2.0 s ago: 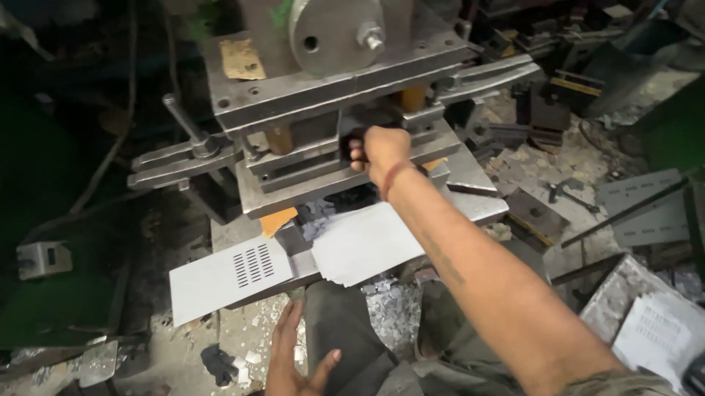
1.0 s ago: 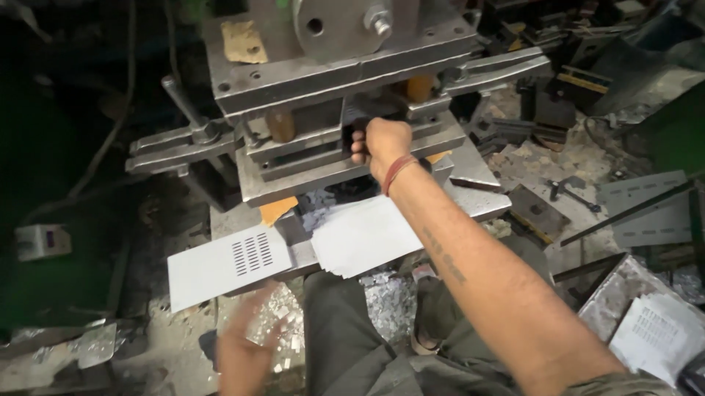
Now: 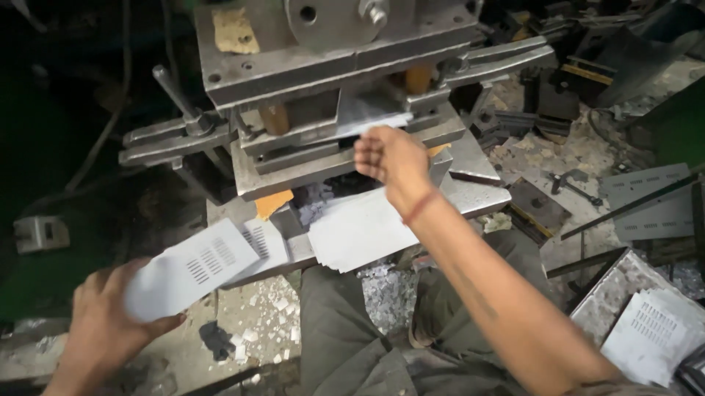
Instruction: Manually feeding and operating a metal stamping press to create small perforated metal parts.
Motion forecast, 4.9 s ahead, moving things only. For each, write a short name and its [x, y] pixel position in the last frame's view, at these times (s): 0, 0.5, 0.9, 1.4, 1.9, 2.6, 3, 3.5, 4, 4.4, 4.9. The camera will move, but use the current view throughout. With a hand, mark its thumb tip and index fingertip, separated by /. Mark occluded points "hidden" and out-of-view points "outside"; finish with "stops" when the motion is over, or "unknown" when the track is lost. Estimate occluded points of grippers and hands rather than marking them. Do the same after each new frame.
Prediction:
slotted metal sheet: [369, 117] [366, 238] [366, 238] [366, 238] [366, 238] [366, 238] [366, 238] hidden hidden hidden hidden
slotted metal sheet: [189, 271] [284, 283] [364, 178] [375, 97] [367, 101] [366, 109] [367, 176] [363, 229] stops
slotted metal sheet: [262, 246] [262, 246] [262, 246] [262, 246] [262, 246] [235, 255] [188, 279] [347, 249] [363, 109] stops
left hand: [177, 325]/[141, 264] [290, 350]/[244, 291] [330, 286]/[264, 227] [336, 330]/[295, 279] [335, 331]/[305, 280] [217, 306]/[200, 238] [169, 341]/[138, 269] [339, 313]/[290, 235] [318, 314]/[266, 260] [312, 324]/[279, 272] [204, 315]/[194, 239]
right hand: [375, 132]/[364, 135] [384, 285]/[391, 297] [399, 192]/[385, 187] [381, 120]/[367, 116] [368, 124]/[354, 120] [372, 120]/[354, 123] [402, 204]/[392, 185] [363, 295]/[355, 286] [368, 130]/[359, 128] [370, 121]/[357, 118] [366, 126]/[354, 126]

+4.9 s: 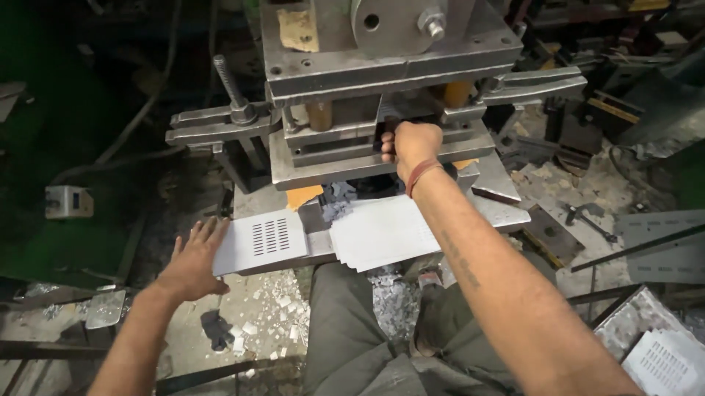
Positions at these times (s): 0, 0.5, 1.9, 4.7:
slotted metal sheet: [403, 112] [404, 116] [402, 231] hidden
slotted metal sheet: [256, 241] [231, 239] [417, 115] [409, 220]
left hand: [226, 295]/[226, 222] [205, 289]/[190, 218] [361, 304]/[323, 243] [336, 346]/[343, 324]
right hand: [404, 133]/[392, 132] [414, 125]/[400, 117] [417, 137]/[408, 134] [423, 244]/[417, 257]

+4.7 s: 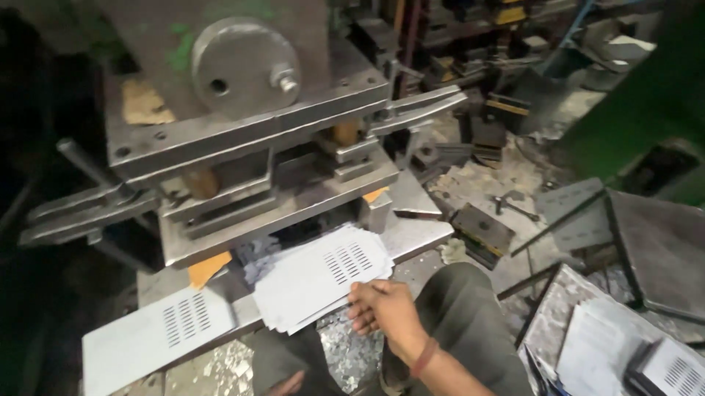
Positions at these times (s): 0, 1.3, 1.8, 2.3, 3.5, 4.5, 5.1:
slotted metal sheet: [325, 277] [300, 274] stops
slotted metal sheet: [157, 339] [176, 333] [241, 325] [322, 315] [307, 200] [243, 165] [263, 159]
left hand: outside/[310, 376] outside/[133, 326] unknown
right hand: [355, 286]/[353, 301] [350, 343]/[351, 350] unknown

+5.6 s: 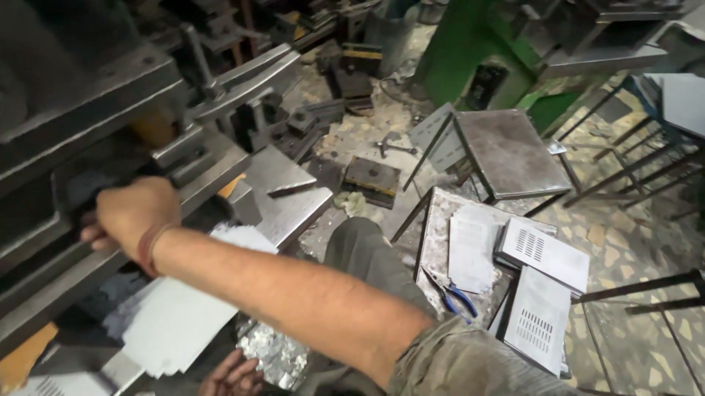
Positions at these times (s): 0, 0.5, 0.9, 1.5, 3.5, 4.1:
slotted metal sheet: [99, 185] [121, 167] [118, 169] [120, 173] [209, 273] [209, 273]
slotted metal sheet: [61, 386] [61, 386] [61, 386] outside [62, 382] [120, 229]
left hand: [226, 370]/[238, 352] outside/[186, 371] outside outside unknown
right hand: [114, 206]/[94, 217] [123, 193]/[100, 193] [117, 199]/[96, 198] [116, 195]/[94, 196] [142, 395]/[121, 385] [161, 229]/[148, 236]

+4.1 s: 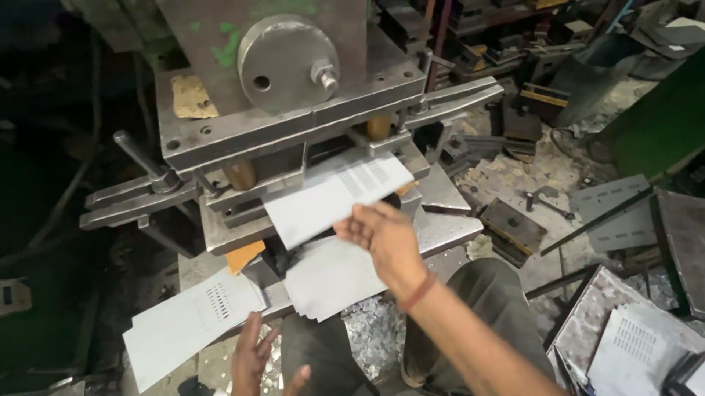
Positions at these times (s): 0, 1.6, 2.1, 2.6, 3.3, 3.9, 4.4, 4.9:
slotted metal sheet: [338, 198] hidden hidden [335, 148] [350, 264] [345, 267] stops
slotted metal sheet: [193, 322] hidden hidden [216, 312] [192, 312] [312, 286] [343, 149] [342, 143]
right hand: [360, 208]/[349, 210] [310, 166]/[303, 178] [310, 167]/[305, 178] [337, 157]/[330, 159] [389, 279]/[385, 284] [349, 307]/[339, 302] [355, 165]/[347, 161] [338, 164]/[325, 163]

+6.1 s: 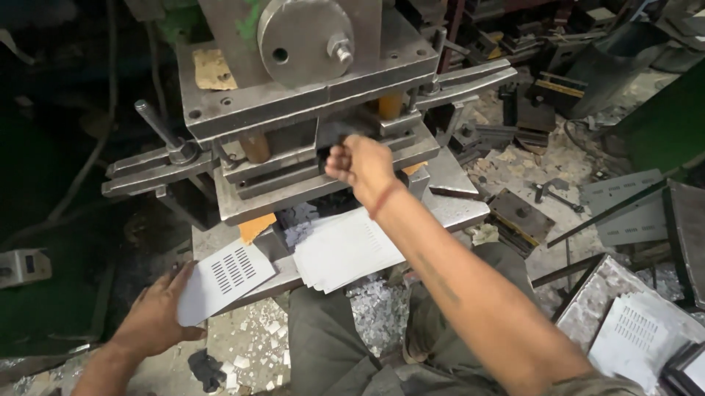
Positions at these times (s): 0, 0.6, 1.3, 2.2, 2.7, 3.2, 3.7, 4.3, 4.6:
slotted metal sheet: [344, 130] [343, 259] [343, 259] [343, 259] [343, 259] [343, 259] hidden hidden hidden
slotted metal sheet: [222, 280] [183, 303] [337, 185] [350, 131] [346, 134] [345, 136] [353, 255] [363, 250] [363, 250]
slotted metal sheet: hidden [205, 297] [205, 297] [205, 297] [205, 297] [222, 285] [214, 294] [244, 313] [328, 229]
left hand: [202, 343]/[188, 263] [171, 372]/[150, 298] [305, 343]/[269, 285] [310, 363]/[294, 320] [282, 337]/[276, 295] [198, 342]/[182, 273] [187, 356]/[177, 279] outside/[206, 316] [291, 335]/[220, 273]
right hand: [351, 144]/[339, 146] [380, 283]/[382, 298] [364, 201]/[355, 203] [360, 148]/[347, 143] [348, 151]/[334, 149] [353, 148]/[341, 145] [395, 263]/[386, 280] [303, 360]/[284, 329] [373, 241]/[360, 243]

